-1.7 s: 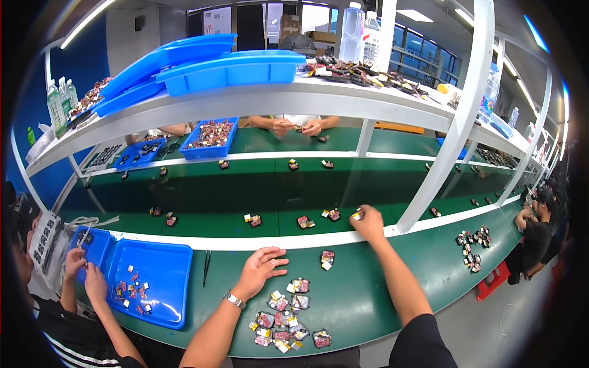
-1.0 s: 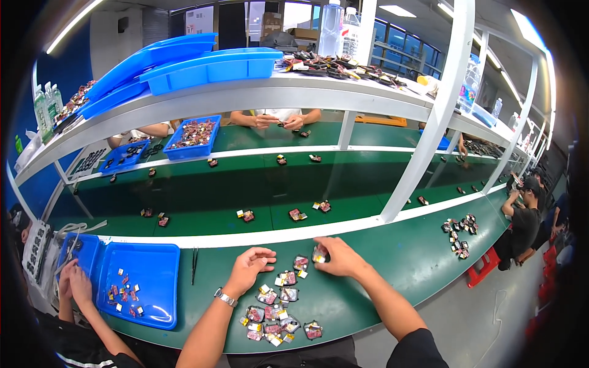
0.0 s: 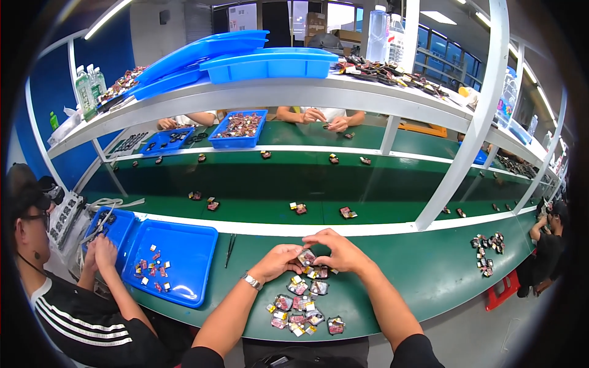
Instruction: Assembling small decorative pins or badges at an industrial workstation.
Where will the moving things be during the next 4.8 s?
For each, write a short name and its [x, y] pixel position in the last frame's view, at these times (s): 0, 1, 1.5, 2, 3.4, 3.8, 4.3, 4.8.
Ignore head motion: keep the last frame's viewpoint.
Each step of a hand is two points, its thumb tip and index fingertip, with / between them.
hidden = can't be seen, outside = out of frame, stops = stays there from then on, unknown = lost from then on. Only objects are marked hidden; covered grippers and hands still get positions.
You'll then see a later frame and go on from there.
small black and pink module with battery: [306, 258] [308, 253] [312, 248] [312, 248] [316, 245] [319, 243] stops
right hand: [318, 262]/[307, 239] [309, 261]/[307, 257] [307, 259]/[306, 255] [305, 259]/[304, 253] [303, 258]/[300, 251] [302, 259]/[299, 251] [305, 254]/[305, 248] [304, 253]/[305, 246]

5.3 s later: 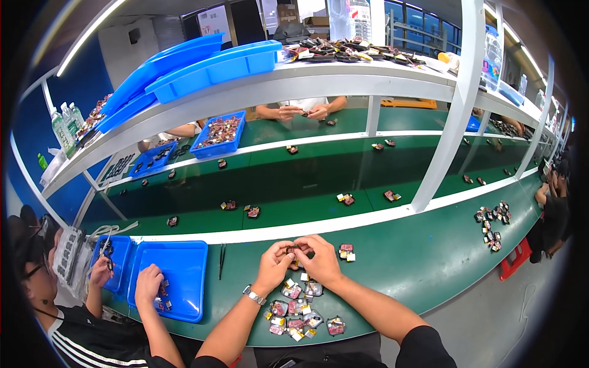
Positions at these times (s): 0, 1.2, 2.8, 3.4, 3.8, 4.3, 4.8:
small black and pink module with battery: [296, 251] [356, 209] stops
small black and pink module with battery: [346, 199] [361, 197] [291, 254] [294, 256] stops
right hand: [297, 250]/[298, 243] [362, 202]/[369, 190] [302, 259]/[299, 254] [301, 261]/[300, 259] [299, 259]/[298, 255] [297, 260]/[293, 253] [294, 260]/[291, 253]

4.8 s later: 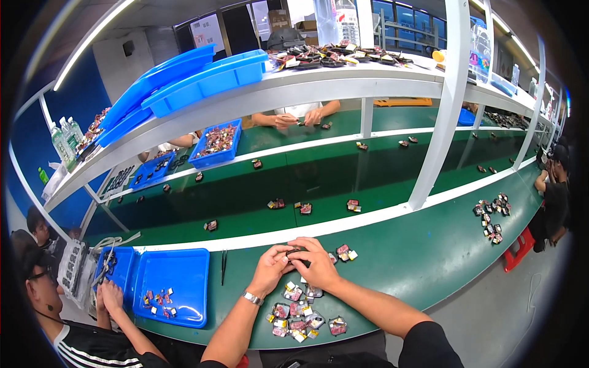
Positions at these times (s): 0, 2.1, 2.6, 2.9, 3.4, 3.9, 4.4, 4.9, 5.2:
small black and pink module with battery: [294, 256] [329, 208] stops
small black and pink module with battery: [305, 208] [312, 204] [314, 224] [295, 261] [292, 259] stops
right hand: [294, 263]/[290, 256] [307, 207]/[315, 200] [316, 230]/[319, 210] [308, 265]/[295, 245] [302, 263]/[297, 254] [301, 261]/[300, 258] [299, 267]/[296, 261] [296, 262]/[294, 256] [294, 262]/[291, 256]

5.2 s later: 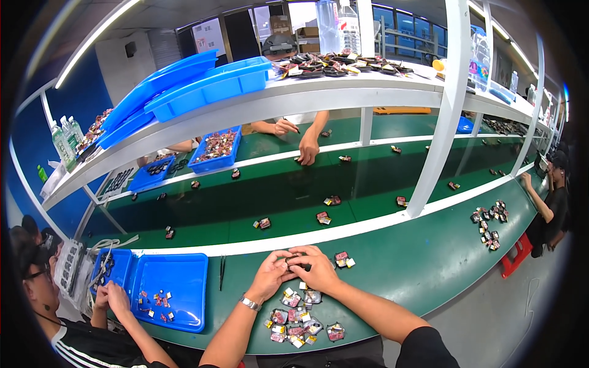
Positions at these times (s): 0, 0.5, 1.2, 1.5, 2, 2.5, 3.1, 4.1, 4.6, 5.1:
small black and pink module with battery: [289, 264] [288, 262] [286, 264] [284, 263] [285, 259] [277, 256] [276, 262] [385, 201] [389, 203] [395, 207]
small black and pink module with battery: [333, 201] [333, 201] [333, 201] [333, 201] [333, 201] [333, 201] [333, 201] [333, 201] [359, 192] [309, 229]
right hand: [293, 268]/[290, 262] [293, 267]/[289, 261] [294, 264]/[293, 259] [293, 263]/[292, 258] [292, 266]/[289, 257] [290, 265]/[287, 252] [298, 262]/[292, 255] [382, 202]/[386, 198] [380, 192]/[387, 190] [349, 211]/[349, 208]

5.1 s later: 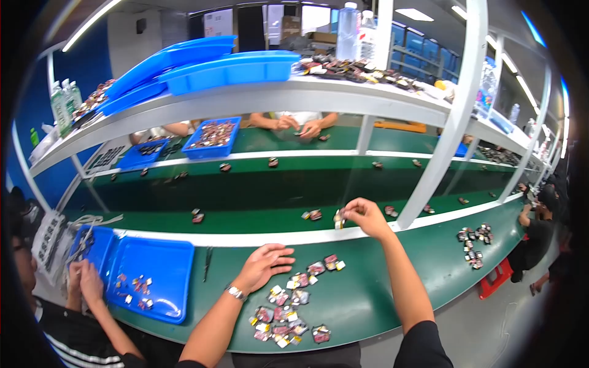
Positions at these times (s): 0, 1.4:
small black and pink module with battery: [340, 218] [283, 257]
small black and pink module with battery: [313, 215] [334, 210]
right hand: [346, 215]/[346, 212] [326, 216]/[335, 205]

